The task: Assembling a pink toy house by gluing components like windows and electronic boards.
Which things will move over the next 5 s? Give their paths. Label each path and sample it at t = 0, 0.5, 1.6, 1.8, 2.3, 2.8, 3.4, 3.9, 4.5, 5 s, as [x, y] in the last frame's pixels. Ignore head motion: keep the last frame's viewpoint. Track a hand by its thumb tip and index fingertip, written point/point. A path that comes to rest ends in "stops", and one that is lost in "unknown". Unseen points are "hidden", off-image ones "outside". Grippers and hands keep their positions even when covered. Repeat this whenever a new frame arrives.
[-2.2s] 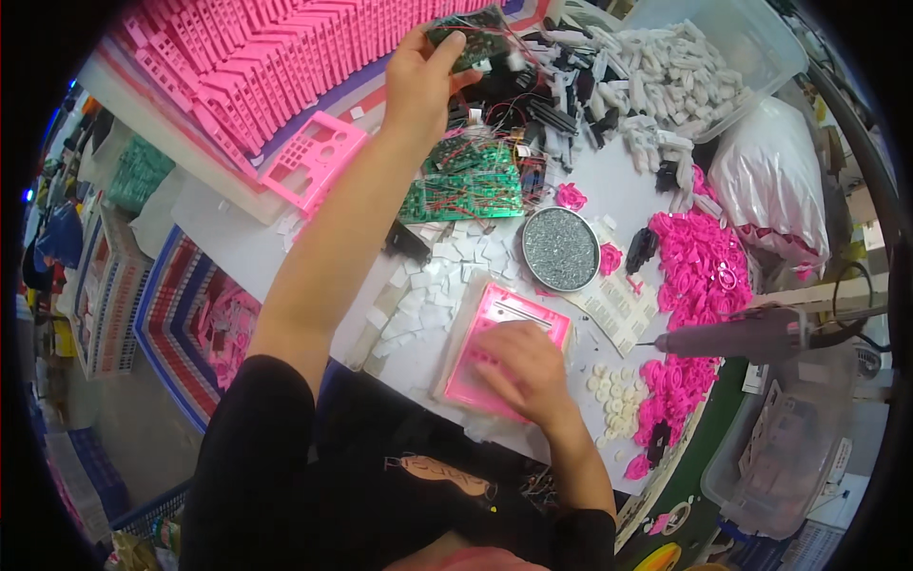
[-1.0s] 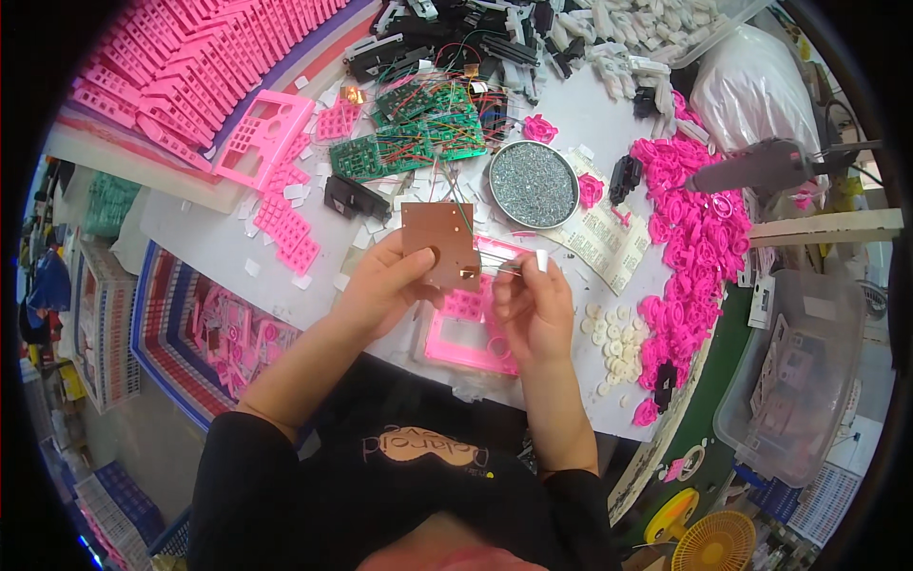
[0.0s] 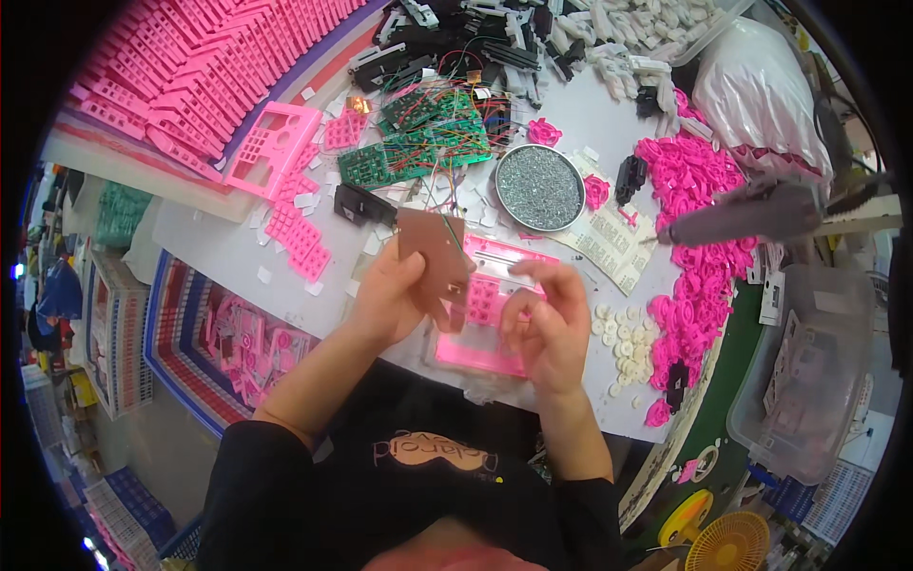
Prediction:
brown-backed green circuit board with wires: [434, 257] [447, 272] [481, 301] [480, 296] stops
grey electric screwdriver: [749, 218] [749, 218] [749, 218] [749, 218] [749, 218] [749, 218] [749, 218] [749, 218] [634, 247] [575, 299]
left hand: [413, 254]/[443, 225] [433, 282]/[457, 262] [441, 397]/[446, 327] [428, 383]/[437, 332] [466, 363]/[472, 323] [458, 363]/[467, 326] [545, 184]/[538, 179] [472, 318]/[472, 314] [481, 326]/[481, 319] [486, 324]/[481, 318]
right hand: [525, 301]/[529, 286] [538, 349]/[538, 349] [493, 304]/[489, 276] [490, 297]/[491, 271] [498, 303]/[509, 254] [473, 349]/[480, 308] [469, 347]/[479, 310] [524, 327]/[525, 293] [594, 272]/[586, 213] [523, 310]/[533, 276]

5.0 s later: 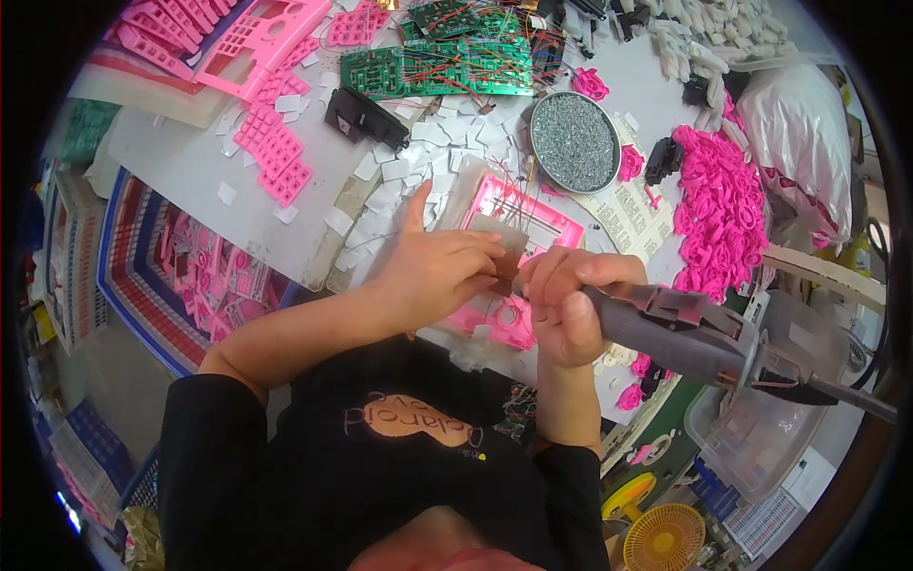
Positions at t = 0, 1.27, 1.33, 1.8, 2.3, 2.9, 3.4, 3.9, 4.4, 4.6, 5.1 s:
grey electric screwdriver: [660, 325] [717, 336] [721, 345] [720, 368] [698, 369] [669, 346] [599, 362] [651, 365] [639, 268] [626, 265] [725, 226]
left hand: [486, 282]/[482, 274] [560, 156]/[555, 151] [563, 146]/[559, 144] [561, 218]/[559, 197] [513, 286]/[517, 277] [568, 134]/[556, 133] [465, 259]/[470, 250] [464, 289]/[468, 281] [428, 333]/[417, 320] [422, 308]/[417, 286] [487, 319]/[489, 306]
right hand: [567, 300]/[584, 260] [655, 304]/[676, 263] [658, 309]/[681, 270] [664, 336]/[684, 295] [622, 351]/[642, 303] [559, 318]/[587, 284] [486, 311]/[510, 291] [522, 332]/[549, 298] [507, 228]/[529, 204] [479, 227]/[508, 208] [569, 239]/[643, 166]

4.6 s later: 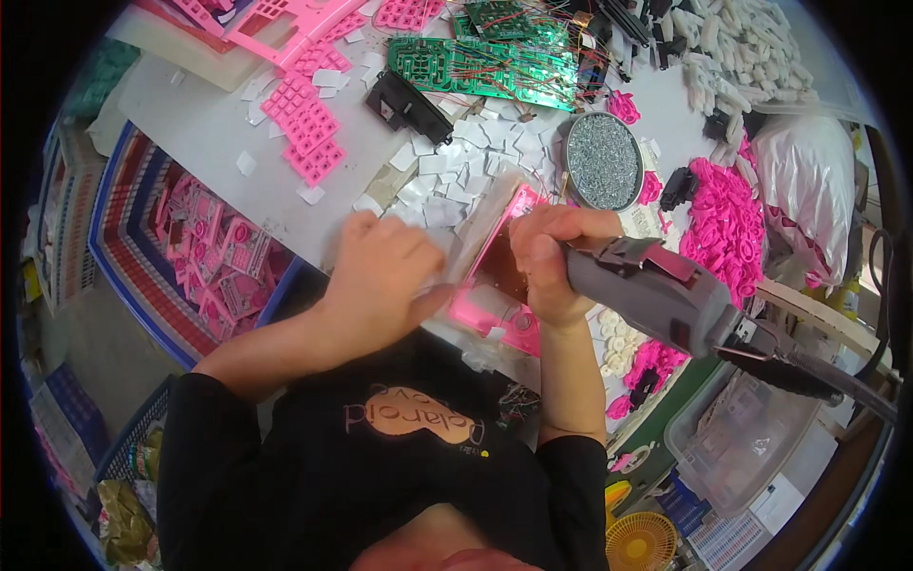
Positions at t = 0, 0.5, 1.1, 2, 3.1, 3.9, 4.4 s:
grey electric screwdriver: [649, 290] [735, 263] [829, 281] stops
left hand: [442, 306]/[441, 284] [504, 322]/[507, 310] [493, 290]/[497, 282] [488, 287]/[493, 282] [492, 293]/[497, 287] [478, 290]/[491, 279] [477, 297]/[490, 283]
right hand: [526, 238]/[554, 223] [607, 261]/[679, 203] [524, 281]/[529, 267] [518, 290]/[524, 280] [520, 298]/[529, 287] [485, 313]/[492, 305] [488, 313]/[488, 299]

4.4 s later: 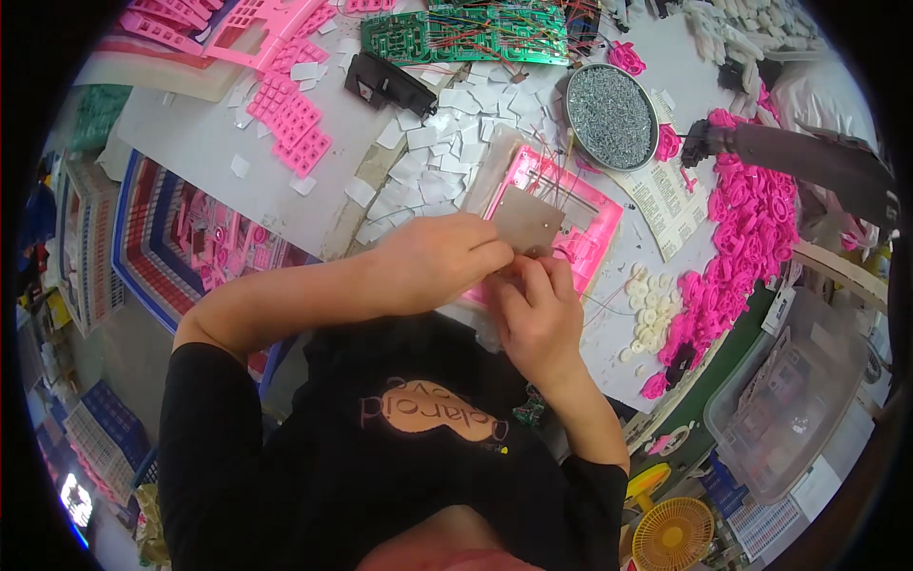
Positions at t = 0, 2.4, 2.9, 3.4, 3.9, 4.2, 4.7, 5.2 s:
left hand: [486, 273]/[498, 257] [481, 256]/[491, 237] [489, 319]/[508, 308] [489, 329]/[528, 322] [492, 326]/[533, 324] [531, 209]/[542, 183] [550, 166]/[550, 151] [545, 196]/[552, 176]
right hand: [501, 290]/[498, 274] [537, 319]/[545, 312] [539, 334]/[542, 325] [549, 341]/[545, 318] [555, 190]/[566, 194] [556, 190]/[572, 195] [556, 190]/[571, 195] [560, 195]/[577, 204]

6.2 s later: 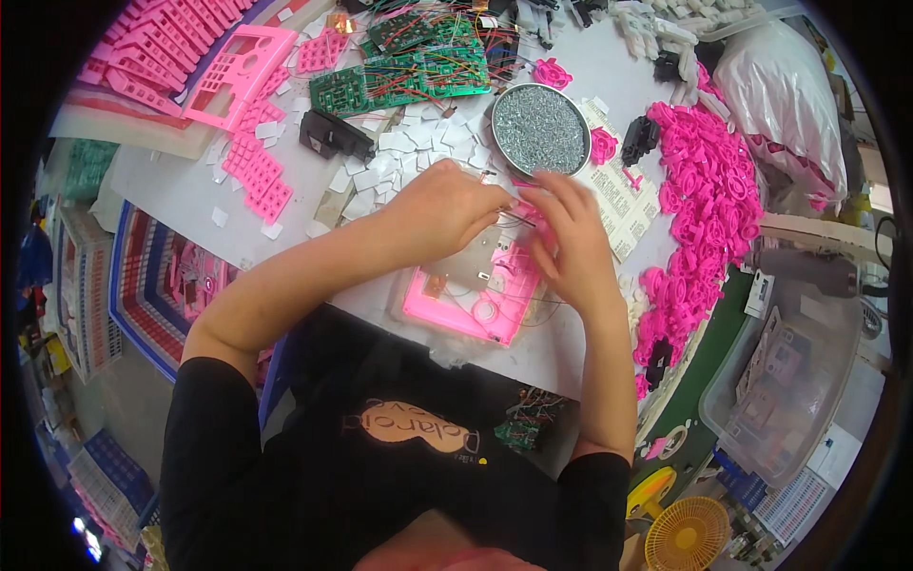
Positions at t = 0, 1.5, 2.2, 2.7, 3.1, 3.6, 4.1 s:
left hand: [496, 219]/[502, 207] [490, 220]/[486, 215] [482, 268]/[491, 252] [491, 225]/[494, 214] [498, 225]/[497, 220] stops
right hand: [542, 228]/[533, 199] [519, 239]/[521, 234] [501, 281]/[502, 269] [519, 269]/[526, 264] [515, 250]/[520, 239] [523, 276]/[512, 257] [515, 268]/[509, 244]

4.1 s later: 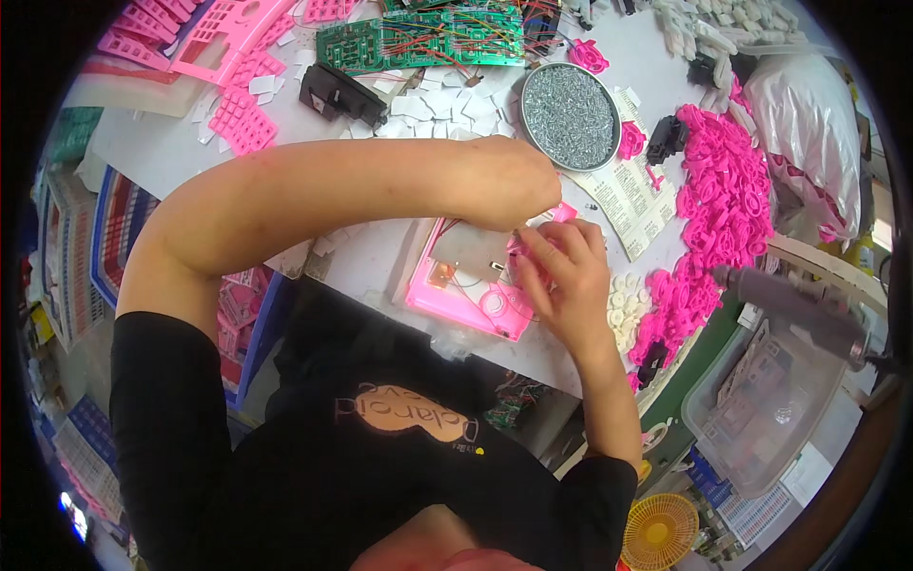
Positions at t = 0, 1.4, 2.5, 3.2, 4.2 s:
light grey plastic piece: hidden hidden [639, 198] [491, 221] [501, 229]
left hand: [512, 209]/[511, 204] [496, 230]/[502, 218] [480, 226]/[482, 210] [475, 223]/[477, 209] [476, 197]/[479, 187]
right hand: [527, 258]/[525, 232] [533, 237]/[530, 194] [650, 211]/[674, 157] [496, 250]/[502, 196] [530, 255]/[555, 210]

